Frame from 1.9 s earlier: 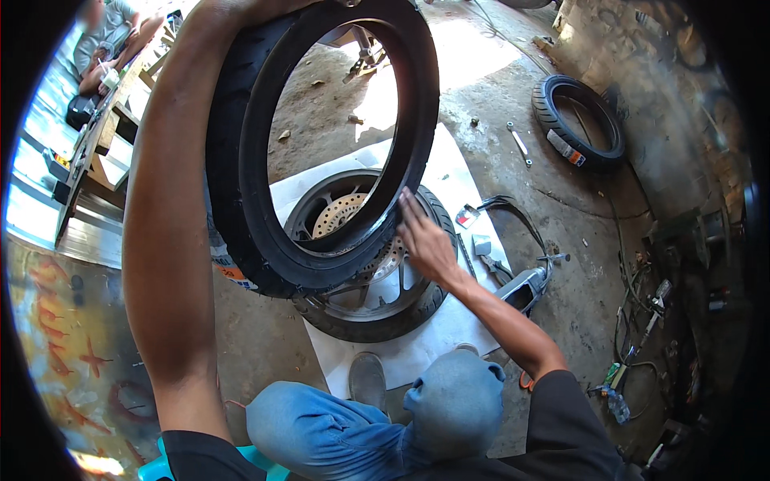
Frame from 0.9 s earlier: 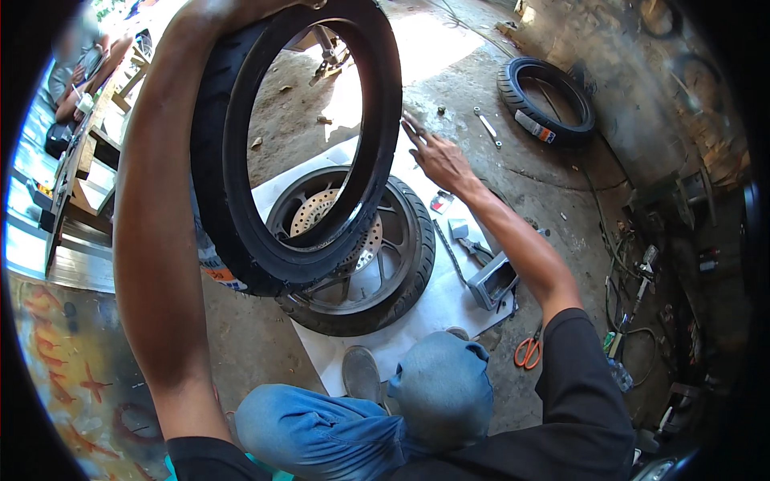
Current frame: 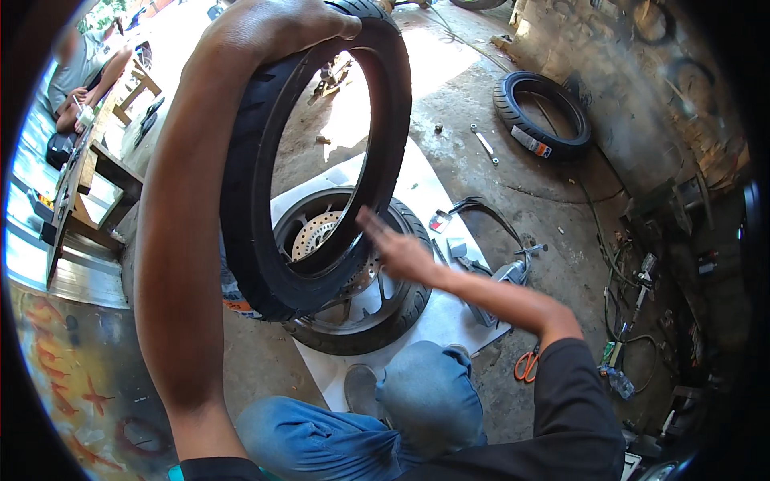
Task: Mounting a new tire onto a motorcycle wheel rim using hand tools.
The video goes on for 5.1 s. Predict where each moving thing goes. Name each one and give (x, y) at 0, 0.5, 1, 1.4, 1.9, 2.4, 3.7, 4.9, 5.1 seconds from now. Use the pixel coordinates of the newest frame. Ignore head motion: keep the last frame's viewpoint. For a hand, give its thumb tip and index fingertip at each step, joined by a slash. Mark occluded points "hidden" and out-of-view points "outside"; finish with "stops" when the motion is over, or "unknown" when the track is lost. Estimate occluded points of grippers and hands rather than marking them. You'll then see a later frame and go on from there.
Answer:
new black motorcycle tire with label: (315, 156) (315, 160) (336, 150) (358, 152) (320, 148) (280, 166) (260, 199) (318, 169) (307, 179)
left hand: (358, 26)/outside (342, 30)/outside (385, 22)/outside (386, 24)/outside (348, 25)/outside (212, 32)/(230, 11) (261, 56)/(220, 11) outside (361, 29)/(341, 8)
right hand: (390, 248)/(365, 210) (432, 112)/(396, 101) (384, 265)/(352, 221) (432, 123)/(391, 120) (379, 291)/(379, 246) (466, 317)/(501, 293) (479, 300)/(497, 281) (371, 280)/(349, 230) (416, 205)/(380, 176)

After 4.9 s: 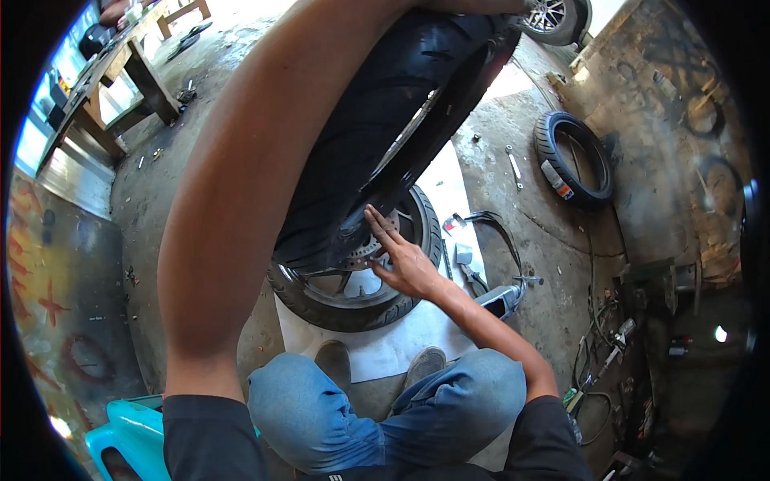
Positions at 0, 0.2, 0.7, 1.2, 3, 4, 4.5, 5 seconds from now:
new black motorcycle tire with label: (391, 130) (378, 135) (384, 131) (385, 112) (358, 112) (312, 142) (374, 120) (373, 119)
left hand: (521, 7)/outside (494, 23)/outside outside outside (247, 134)/(211, 58) (367, 93)/outside (468, 22)/outside (477, 19)/outside
right hand: (379, 261)/(373, 205) (439, 202)/(415, 164) (438, 200)/(425, 164) (492, 127)/(462, 95) (479, 298)/(500, 273) (460, 326)/(470, 330) (441, 250)/(451, 217) (467, 197)/(460, 156)

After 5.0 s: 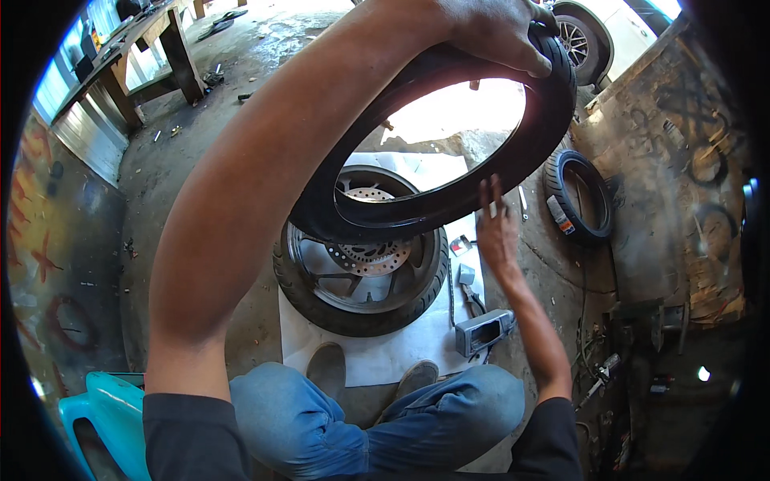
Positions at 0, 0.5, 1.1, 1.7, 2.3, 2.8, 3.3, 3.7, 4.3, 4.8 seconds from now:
new black motorcycle tire with label: (431, 132) (437, 132) (438, 126) (401, 130) (398, 126) (396, 136) (383, 127) (387, 140) (305, 170) (366, 249)
left hand: (541, 67)/(548, 9) (546, 62)/(550, 10) (543, 37)/(525, 16) outside outside (480, 8)/outside outside (297, 17)/outside (120, 305)/(124, 251) (223, 267)/(244, 252)
right hand: (481, 219)/(481, 180) (407, 271)/(412, 223) (388, 269)/(393, 217) (514, 186)/(512, 159) (469, 214)/(442, 185) (490, 210)/(476, 174) (404, 312)/(431, 295) (453, 253)/(472, 237) (468, 196)/(448, 178) (489, 243)/(495, 242)

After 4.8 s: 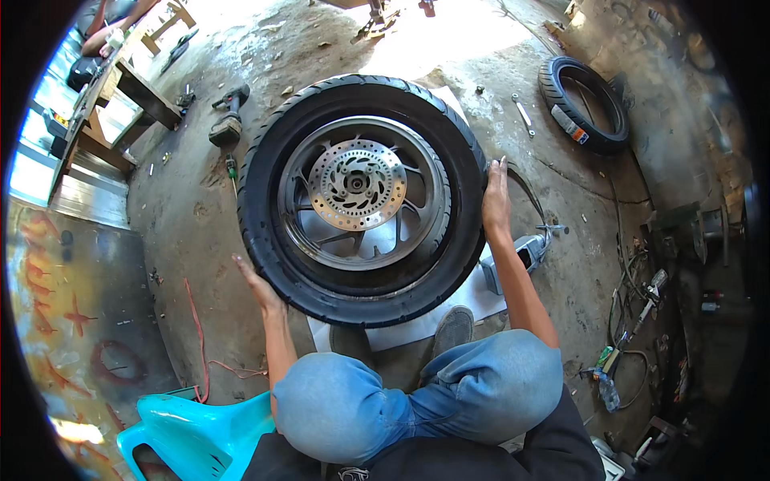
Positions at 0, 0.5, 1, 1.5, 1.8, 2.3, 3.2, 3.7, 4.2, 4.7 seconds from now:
left hand: (232, 257)/(253, 238) (309, 251)/(304, 235) (370, 327)/(361, 262) (358, 322)/(362, 260) (355, 323)/(358, 262) (330, 309)/(337, 264) (341, 325)/(351, 266) (323, 322)/(340, 263) (327, 324)/(348, 261) (283, 152)/(267, 137)
right hand: (495, 163)/(505, 162) (447, 206)/(471, 165) (411, 315)/(375, 256) (403, 316)/(374, 253) (399, 317)/(371, 257) (382, 308)/(350, 249) (363, 324)/(345, 258) (353, 303)/(345, 251) (458, 239)/(465, 230) (478, 223)/(485, 219)

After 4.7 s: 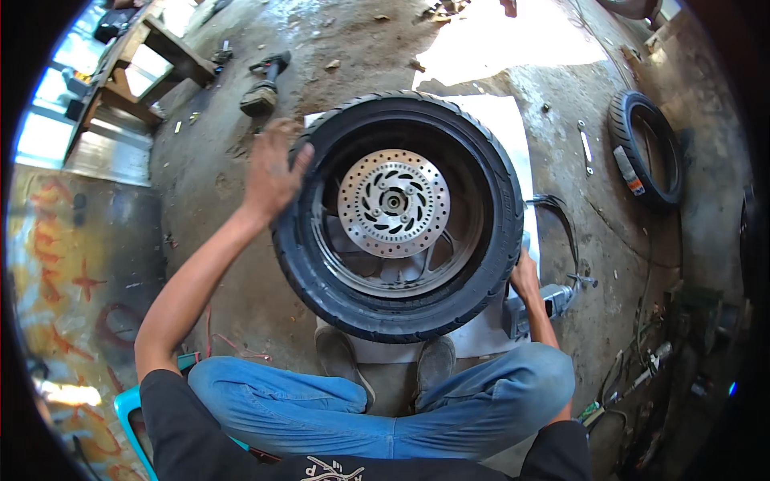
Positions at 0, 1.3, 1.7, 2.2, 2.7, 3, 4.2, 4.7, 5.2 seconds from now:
metal tire lever: hidden (422, 221) (390, 224) (358, 216) (362, 210) (364, 205) (289, 161) (316, 172) (344, 183)
left hand: (314, 154)/(298, 131) (329, 152)/(304, 146) (328, 152)/(307, 146) (320, 146)/(318, 154) (322, 147)/(322, 154) (324, 148)/(326, 154) (325, 160)/(318, 162) (315, 156)/(306, 144) (313, 184)/(306, 181)
right hand: (509, 256)/(517, 251) (445, 208)/(422, 210) (407, 221)/(391, 211) (386, 219)/(372, 213) (375, 212)/(365, 205) (376, 206)/(367, 199) (236, 121)/(237, 133) (270, 133)/(275, 138) (351, 165)/(350, 172)

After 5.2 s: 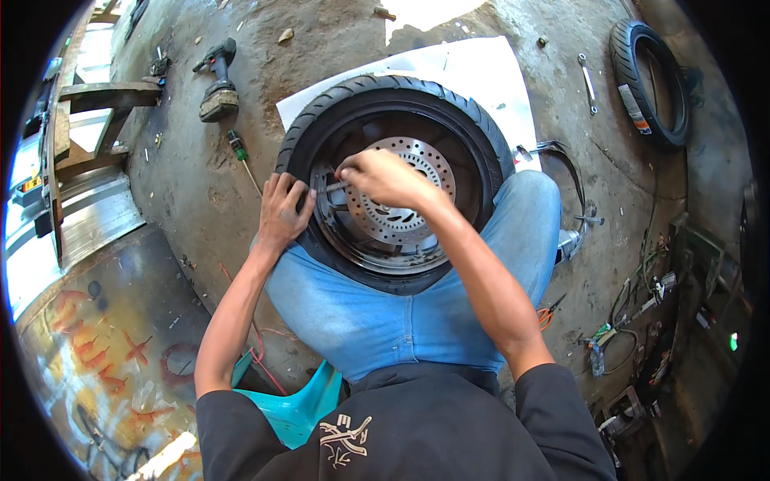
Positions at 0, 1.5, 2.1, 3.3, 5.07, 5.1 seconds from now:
metal tire lever: (342, 185) (379, 157) hidden hidden (406, 155) (403, 152)
left hand: (311, 193)/(302, 192) (334, 78)/(329, 98) (327, 89)/(330, 97) (320, 77)/(320, 83) (443, 83)/(419, 87) (443, 82)/(419, 86)
right hand: (345, 175)/(345, 174) (385, 168)/(389, 171) (309, 135)/(300, 118) (342, 83)/(348, 83) (401, 170)/(407, 160) (396, 171)/(401, 156)

